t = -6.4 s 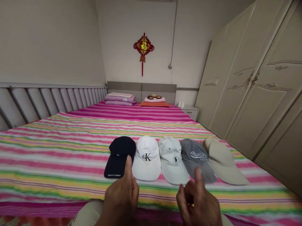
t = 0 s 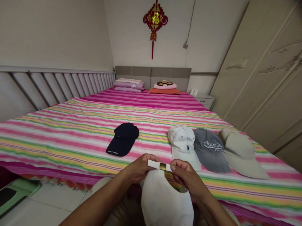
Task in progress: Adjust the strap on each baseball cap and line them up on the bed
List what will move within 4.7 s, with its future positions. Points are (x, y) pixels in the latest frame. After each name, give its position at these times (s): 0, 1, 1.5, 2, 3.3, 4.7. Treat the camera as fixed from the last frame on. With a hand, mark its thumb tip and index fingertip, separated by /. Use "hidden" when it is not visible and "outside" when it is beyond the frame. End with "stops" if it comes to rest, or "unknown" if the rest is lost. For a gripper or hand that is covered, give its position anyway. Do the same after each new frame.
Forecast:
white CK baseball cap: (166, 200) (149, 192) (122, 156) (122, 139) stops
off-white polo logo cap: (184, 144) (184, 144) (184, 144) (184, 144) (177, 184) (176, 205)
left hand: (162, 169)/(161, 166) (133, 159)/(132, 161) (118, 127)/(121, 127) (121, 120)/(119, 117) (167, 160)/(173, 154) (176, 174)/(172, 177)
right hand: (169, 163)/(174, 174) (167, 151)/(170, 158) (148, 125)/(148, 128) (151, 136)/(152, 141) (194, 166)/(188, 169) (179, 171)/(179, 172)

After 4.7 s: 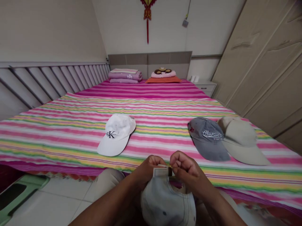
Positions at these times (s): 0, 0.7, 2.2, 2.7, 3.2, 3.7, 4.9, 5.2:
off-white polo logo cap: (168, 201) (149, 184) (117, 131) stops
gray Always baseball cap: (208, 137) (208, 137) (208, 137) (207, 138) (188, 135) (163, 164) (156, 195) (157, 196)
left hand: (169, 169)/(165, 172) (138, 148)/(138, 148) (108, 115)/(109, 118) (112, 158)/(113, 152) (153, 144)/(159, 147) (151, 146)/(154, 141) (162, 172)/(159, 170) (163, 171)/(159, 174)
right hand: (171, 167)/(172, 167) (164, 158)/(162, 158) unknown

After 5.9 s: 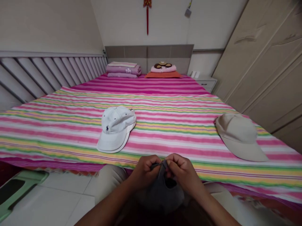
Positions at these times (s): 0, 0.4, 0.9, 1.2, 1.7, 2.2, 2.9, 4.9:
gray Always baseball cap: (161, 191) (159, 192) (163, 195) (163, 196) (153, 180) (107, 122) (114, 128) (114, 128)
beige baseball cap: (240, 136) (240, 136) (240, 136) (240, 136) (240, 136) (240, 136) (240, 136) (212, 127)
left hand: (163, 165)/(162, 171) (162, 164)/(157, 169) (162, 169)/(159, 172) (161, 169)/(158, 172) (128, 146)/(128, 149) (98, 94)/(98, 94) (106, 109)/(105, 111) (144, 162)/(145, 161)
right hand: (168, 161)/(164, 164) (168, 171)/(159, 163) (169, 164)/(164, 155) (172, 153)/(166, 157) (171, 141)/(174, 149) (132, 100)/(130, 101) (137, 115)/(136, 118) (215, 146)/(220, 145)

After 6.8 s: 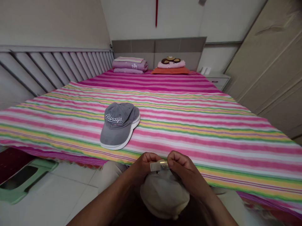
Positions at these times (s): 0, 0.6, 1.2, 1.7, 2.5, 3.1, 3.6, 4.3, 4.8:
beige baseball cap: (165, 193) (161, 189) (153, 184) (159, 178) (139, 170) (116, 114) (117, 121) (119, 126) (118, 126)
left hand: (165, 166)/(163, 166) (154, 158)/(153, 160) (144, 147)/(143, 146) (140, 165)/(142, 165) (119, 143)/(119, 142) (101, 96)/(104, 96) (104, 110)/(104, 107) (108, 113)/(108, 112) (105, 120)/(112, 125)
right hand: (167, 160)/(172, 167) (189, 141)/(188, 147) (166, 154)/(166, 157) (172, 147)/(172, 146) (164, 149)/(161, 143) unknown

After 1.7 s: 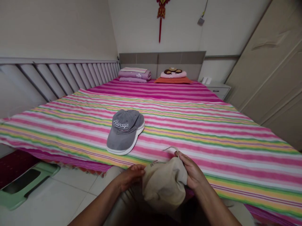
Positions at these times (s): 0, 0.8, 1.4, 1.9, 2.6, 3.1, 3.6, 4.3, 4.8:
beige baseball cap: (165, 184) (147, 175) (124, 121) (124, 128) (125, 132) stops
left hand: (145, 170)/(147, 171) (126, 148)/(126, 147) (110, 103)/(113, 103) (112, 116)/(112, 113) (115, 119)/(115, 118) (112, 125)/(118, 131) (112, 126)/(118, 131) (114, 127)/(118, 130) (111, 129)/(117, 131)
right hand: (177, 153)/(176, 152) (170, 155)/(167, 149) unknown

